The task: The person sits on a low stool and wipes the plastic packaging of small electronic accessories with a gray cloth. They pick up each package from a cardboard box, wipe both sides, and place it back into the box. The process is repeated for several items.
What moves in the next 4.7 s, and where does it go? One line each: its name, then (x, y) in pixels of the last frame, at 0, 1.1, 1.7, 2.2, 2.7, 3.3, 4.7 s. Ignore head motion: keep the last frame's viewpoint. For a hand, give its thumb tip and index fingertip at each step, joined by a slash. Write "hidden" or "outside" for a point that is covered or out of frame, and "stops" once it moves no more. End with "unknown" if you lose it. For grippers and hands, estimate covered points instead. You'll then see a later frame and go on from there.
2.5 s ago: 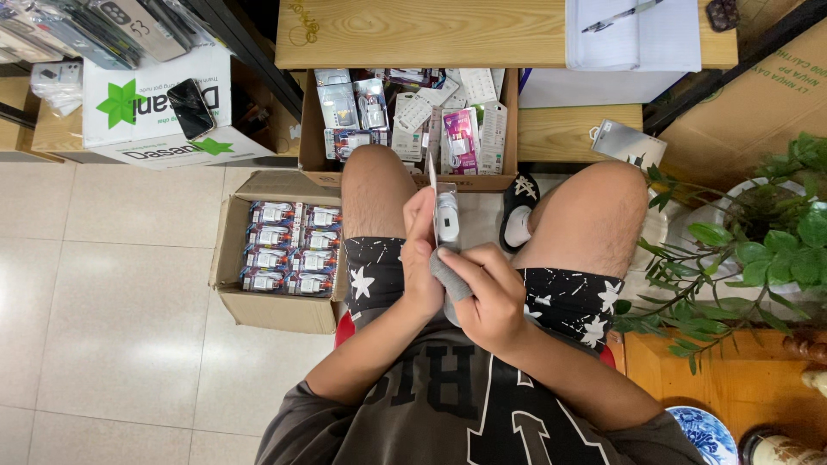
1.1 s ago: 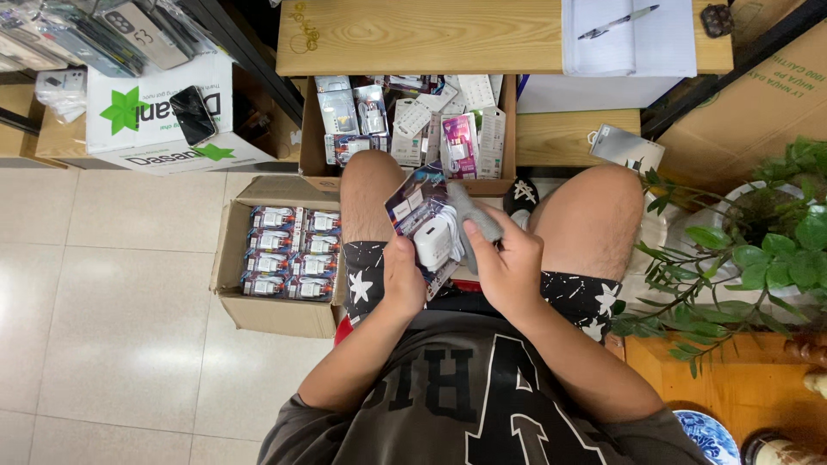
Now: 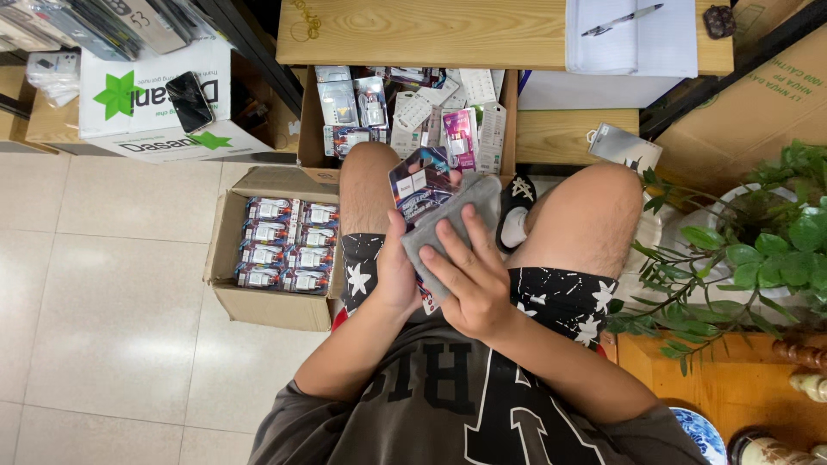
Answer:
white charger in blister pack: (425, 213) (418, 218) (417, 214) (458, 264) (464, 266) (460, 270) (461, 277)
gray cloth: (452, 230) (450, 235) (482, 267) (492, 272) (495, 273) (488, 275) (489, 266)
left hand: (386, 205)/(442, 192) (384, 215)/(397, 165) (407, 262)/(402, 202) (477, 304)/(438, 261) (477, 305)/(439, 262) (475, 309)/(442, 265) (475, 310)/(460, 276)
right hand: (425, 277)/(421, 252) (443, 267)/(441, 235) (500, 245)/(489, 231) (481, 254)/(491, 248) (476, 258)/(488, 263) (470, 262)/(482, 267) (472, 241)/(488, 247)

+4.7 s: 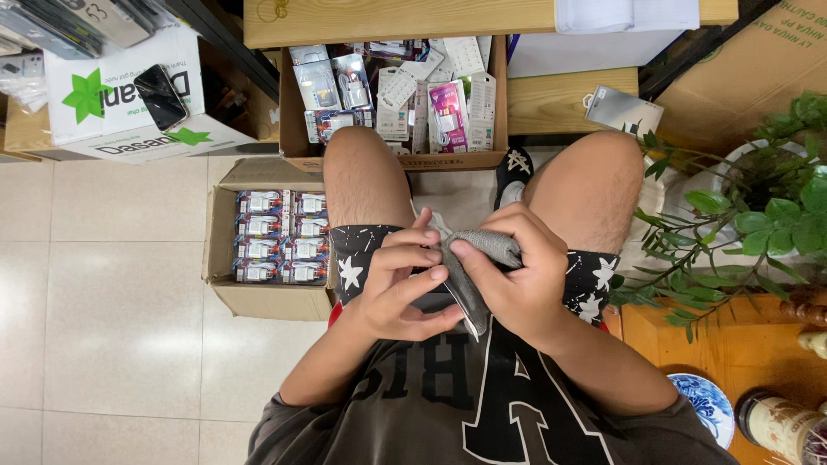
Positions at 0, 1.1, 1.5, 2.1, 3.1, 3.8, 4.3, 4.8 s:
white charger in blister pack: (450, 274) (453, 303) (440, 304) (438, 297) (447, 299) (452, 297) (443, 288) (443, 285)
gray cloth: (478, 261) (483, 246) (524, 237) (497, 243) (458, 233) (454, 240) (503, 189) (456, 234)
left hand: (467, 306)/(448, 275) (443, 249)/(471, 224) (432, 255)/(474, 239) (421, 246)/(462, 223) (437, 250)/(464, 221) (432, 255)/(472, 248) (423, 254)/(466, 221) (415, 241)/(452, 211)
right hand: (459, 235)/(476, 241) (471, 293)/(469, 233) (522, 226)/(514, 213) (501, 280)/(479, 258) (437, 240)/(445, 209) (434, 237)/(445, 216) (492, 168)/(504, 157) (435, 237)/(447, 211)

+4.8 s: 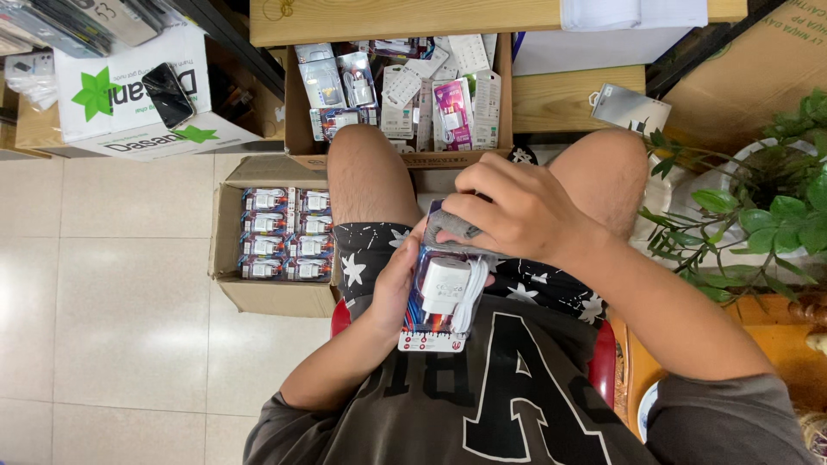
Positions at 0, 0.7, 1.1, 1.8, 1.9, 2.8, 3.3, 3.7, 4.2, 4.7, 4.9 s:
white charger in blister pack: (445, 280) (447, 279) (440, 272) (425, 183) (441, 175) (437, 173) (457, 236) (456, 223) (431, 167) (399, 176) (398, 181)
gray cloth: (457, 229) (458, 227) (484, 209) (472, 270) (477, 251) (440, 238) (466, 162) (510, 154) (438, 224) (433, 264) (508, 232)
left hand: (416, 236)/(454, 206) (425, 248)/(452, 213) (412, 235)/(448, 200) (376, 174)/(387, 134) (410, 187)/(402, 141) (406, 183)/(443, 178) (438, 211)/(464, 197) (426, 204)/(451, 179) (406, 184)/(431, 168) (374, 166)/(414, 154) (363, 164)/(406, 154)
right hand: (436, 232)/(448, 205) (438, 236)/(456, 208) (467, 192)/(489, 182) (468, 224)/(465, 221) (472, 216)/(476, 210) (427, 288)/(406, 258) (456, 192)/(440, 161) (502, 185)/(507, 142) (417, 274)/(398, 241) (437, 303)/(414, 280) (552, 209)/(533, 194)

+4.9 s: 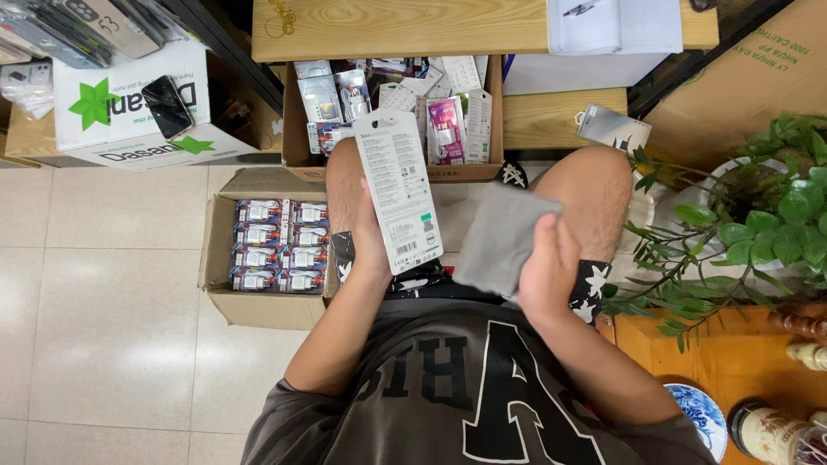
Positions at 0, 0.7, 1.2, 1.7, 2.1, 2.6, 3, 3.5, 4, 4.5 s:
white charger in blister pack: (398, 191) (443, 190) (392, 180) (395, 185) (442, 214) (466, 254) (437, 200) (452, 252) (441, 243) (440, 183)
gray cloth: (503, 242) (450, 232) (425, 278) (480, 253) (479, 232) (543, 172) (431, 280) (458, 229) (525, 175) (472, 245)
left hand: (365, 174)/(405, 166) (412, 201)/(441, 186) (365, 167)/(399, 162) (360, 170)/(399, 166) (416, 206)/(431, 171) (432, 235)/(472, 230) (411, 190)/(426, 183) (435, 225)/(460, 224) (431, 231)/(449, 215) (461, 203)/(404, 154)
right hand: (544, 220)/(526, 206) (434, 273)/(413, 240) (420, 325)/(393, 293) (479, 243)/(483, 223) (471, 222)/(479, 206) (544, 142)/(558, 148) (414, 278)/(420, 260) (449, 226)/(461, 199) (533, 144)/(541, 148) (463, 220)/(465, 207)

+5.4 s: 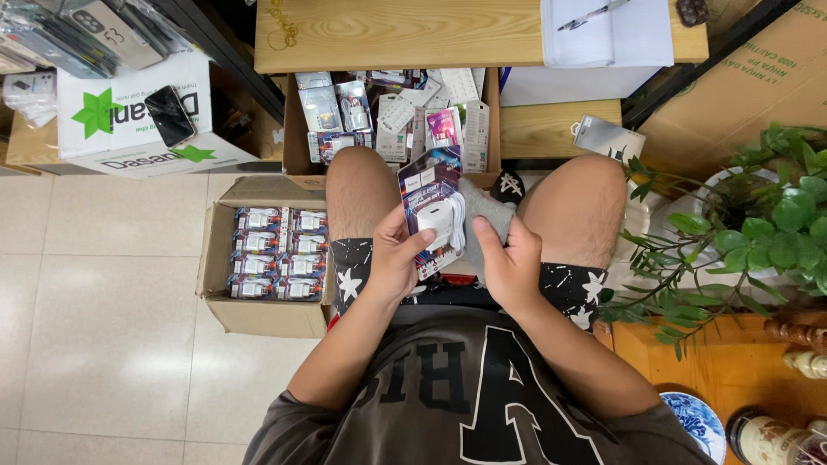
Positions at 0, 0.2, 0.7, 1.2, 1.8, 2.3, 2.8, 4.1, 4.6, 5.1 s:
white charger in blister pack: (434, 213) (435, 208) (417, 200) (435, 220) (432, 213) (425, 198) (389, 177) (297, 260) (299, 246) (301, 242)
gray cloth: (483, 220) (479, 233) (462, 238) (463, 216) (475, 219) (442, 236) (439, 253) (552, 180) (542, 190) (537, 191)
left hand: (438, 231)/(425, 194) (437, 228)/(424, 192) (409, 216)/(398, 182) (412, 229)/(429, 189) (425, 215)/(426, 174) (416, 206)/(416, 169) (350, 170)/(399, 145) (290, 255)/(269, 275) (302, 250)/(275, 266) (304, 261)/(294, 241)
right hand: (477, 216)/(475, 210) (473, 224)/(470, 220) (461, 247)/(464, 215) (460, 231)/(462, 204) (473, 228)/(475, 204) (434, 258)/(418, 243) (440, 280)/(411, 278) (566, 158)/(566, 148) (550, 163)/(557, 155) (550, 170)/(549, 163)

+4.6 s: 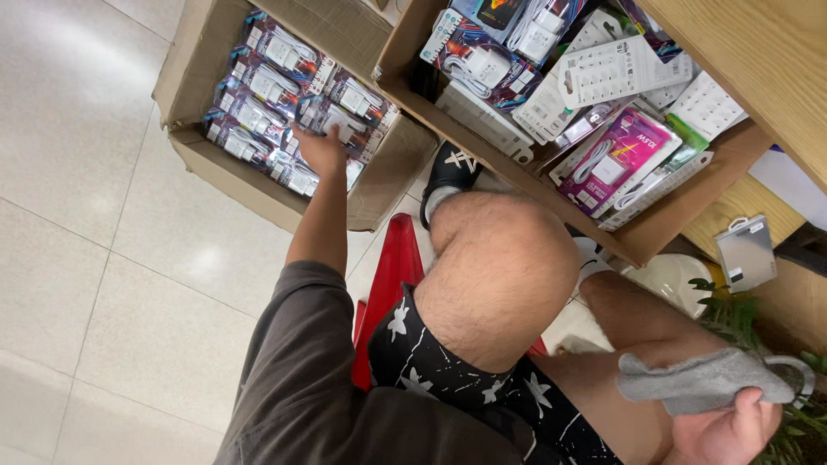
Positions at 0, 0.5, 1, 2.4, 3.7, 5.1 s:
gray cloth: (702, 380) (693, 372) (733, 322) outside (815, 292) outside
left hand: (335, 126)/(291, 123) (333, 143)/(330, 105) (374, 165)/(358, 133) outside (814, 299)/outside outside
right hand: (758, 394)/(758, 351) (742, 385)/(740, 355) (802, 335)/(771, 297) outside outside outside

